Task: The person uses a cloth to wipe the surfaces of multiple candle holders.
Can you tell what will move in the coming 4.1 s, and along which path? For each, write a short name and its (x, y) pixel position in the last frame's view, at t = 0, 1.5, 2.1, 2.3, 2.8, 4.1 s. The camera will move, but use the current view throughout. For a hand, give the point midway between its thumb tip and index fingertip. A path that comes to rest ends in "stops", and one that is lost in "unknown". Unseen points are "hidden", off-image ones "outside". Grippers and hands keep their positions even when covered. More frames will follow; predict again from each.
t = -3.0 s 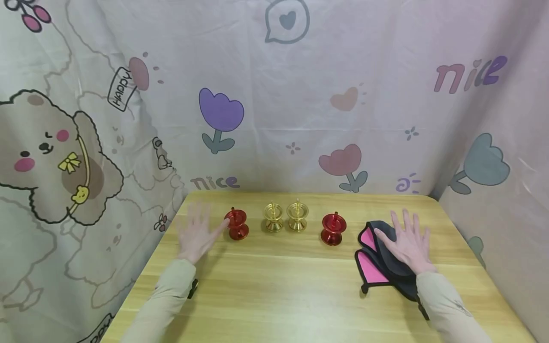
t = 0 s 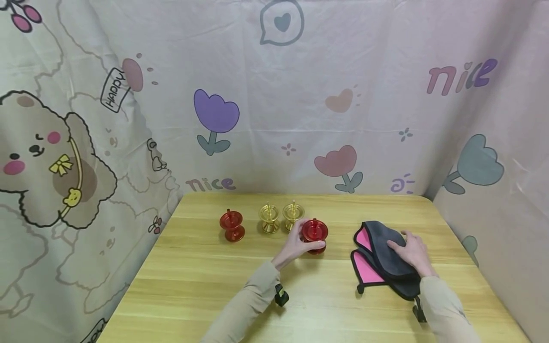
large red candle holder: (315, 234) (297, 240) (300, 243) (303, 243) (298, 243) (296, 251)
gray and pink cloth: (385, 258) (354, 253) (339, 246) (334, 251) (329, 243) (316, 255)
left hand: (313, 233) (294, 234) (301, 237) (305, 236) (298, 234) (303, 241)
right hand: (394, 238) (362, 239) (343, 230) (332, 230) (329, 220) (302, 249)

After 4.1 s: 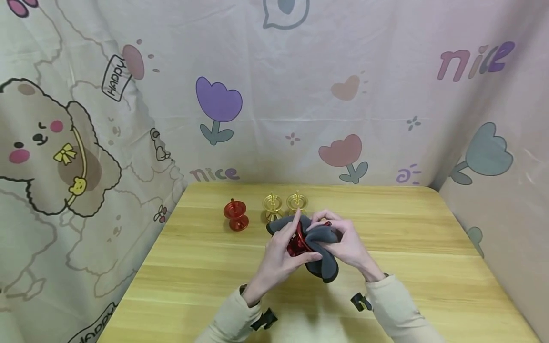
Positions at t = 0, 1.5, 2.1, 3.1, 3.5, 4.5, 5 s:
gray and pink cloth: (319, 246) (321, 250) (325, 250) (321, 255) (317, 259) (325, 246) (322, 248)
left hand: (306, 233) (307, 236) (306, 236) (295, 232) (294, 235) (300, 235) (300, 235)
right hand: (305, 240) (308, 239) (312, 237) (310, 243) (306, 256) (315, 241) (316, 243)

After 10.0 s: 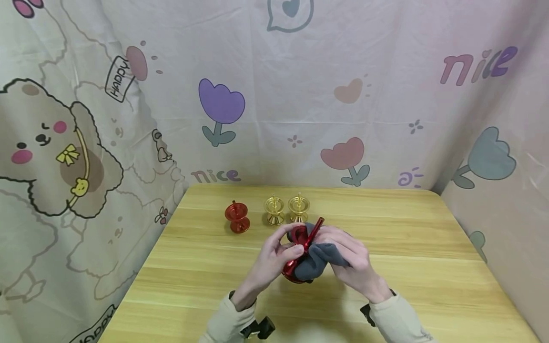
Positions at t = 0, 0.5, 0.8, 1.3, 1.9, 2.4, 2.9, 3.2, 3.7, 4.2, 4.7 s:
large red candle holder: (299, 251) (306, 248) (308, 246) (304, 243) (303, 238) (308, 243) (307, 241) (311, 244) (315, 245) (311, 241) (310, 243)
gray and pink cloth: (320, 256) (326, 248) (330, 245) (332, 240) (328, 251) (329, 253) (324, 256) (331, 256) (336, 254) (330, 256) (328, 259)
left hand: (300, 238) (299, 236) (303, 252) (297, 245) (296, 241) (298, 244) (299, 242) (303, 245) (304, 247) (302, 243) (301, 243)
right hand: (316, 248) (321, 242) (323, 239) (327, 231) (319, 242) (323, 242) (319, 244) (330, 239) (334, 232) (324, 244) (325, 246)

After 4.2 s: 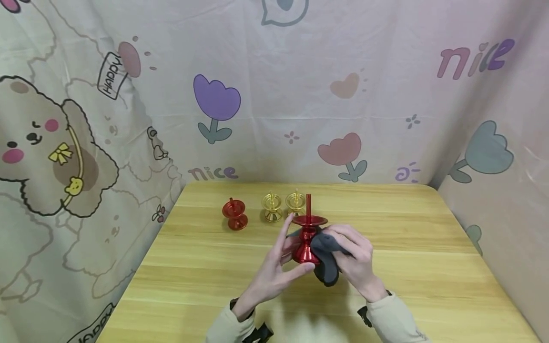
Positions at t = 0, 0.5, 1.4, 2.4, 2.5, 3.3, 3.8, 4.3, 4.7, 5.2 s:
large red candle holder: (307, 238) (307, 239) (306, 238) (308, 239) (308, 239) (304, 238) (305, 239) (300, 235) (303, 234) (297, 228)
left hand: (298, 240) (298, 240) (298, 242) (296, 239) (296, 239) (297, 237) (295, 237) (294, 238) (292, 233) (287, 230)
right hand: (320, 241) (321, 243) (321, 243) (319, 238) (319, 238) (317, 238) (317, 238) (314, 240) (315, 237) (304, 247)

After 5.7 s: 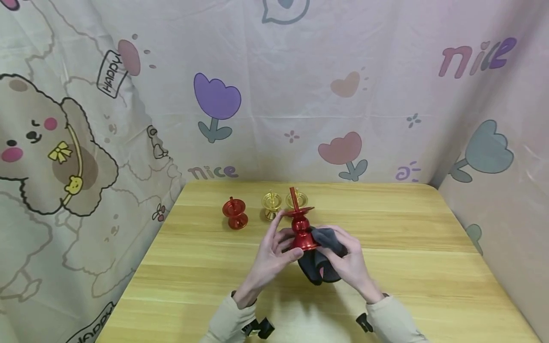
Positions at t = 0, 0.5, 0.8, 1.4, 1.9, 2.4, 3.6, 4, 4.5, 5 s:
gray and pink cloth: (323, 253) (320, 241) (321, 246) (322, 237) (322, 244) (320, 239) (321, 242) (321, 237) (324, 245) (322, 236)
right hand: (311, 242) (312, 236) (310, 234) (322, 230) stops

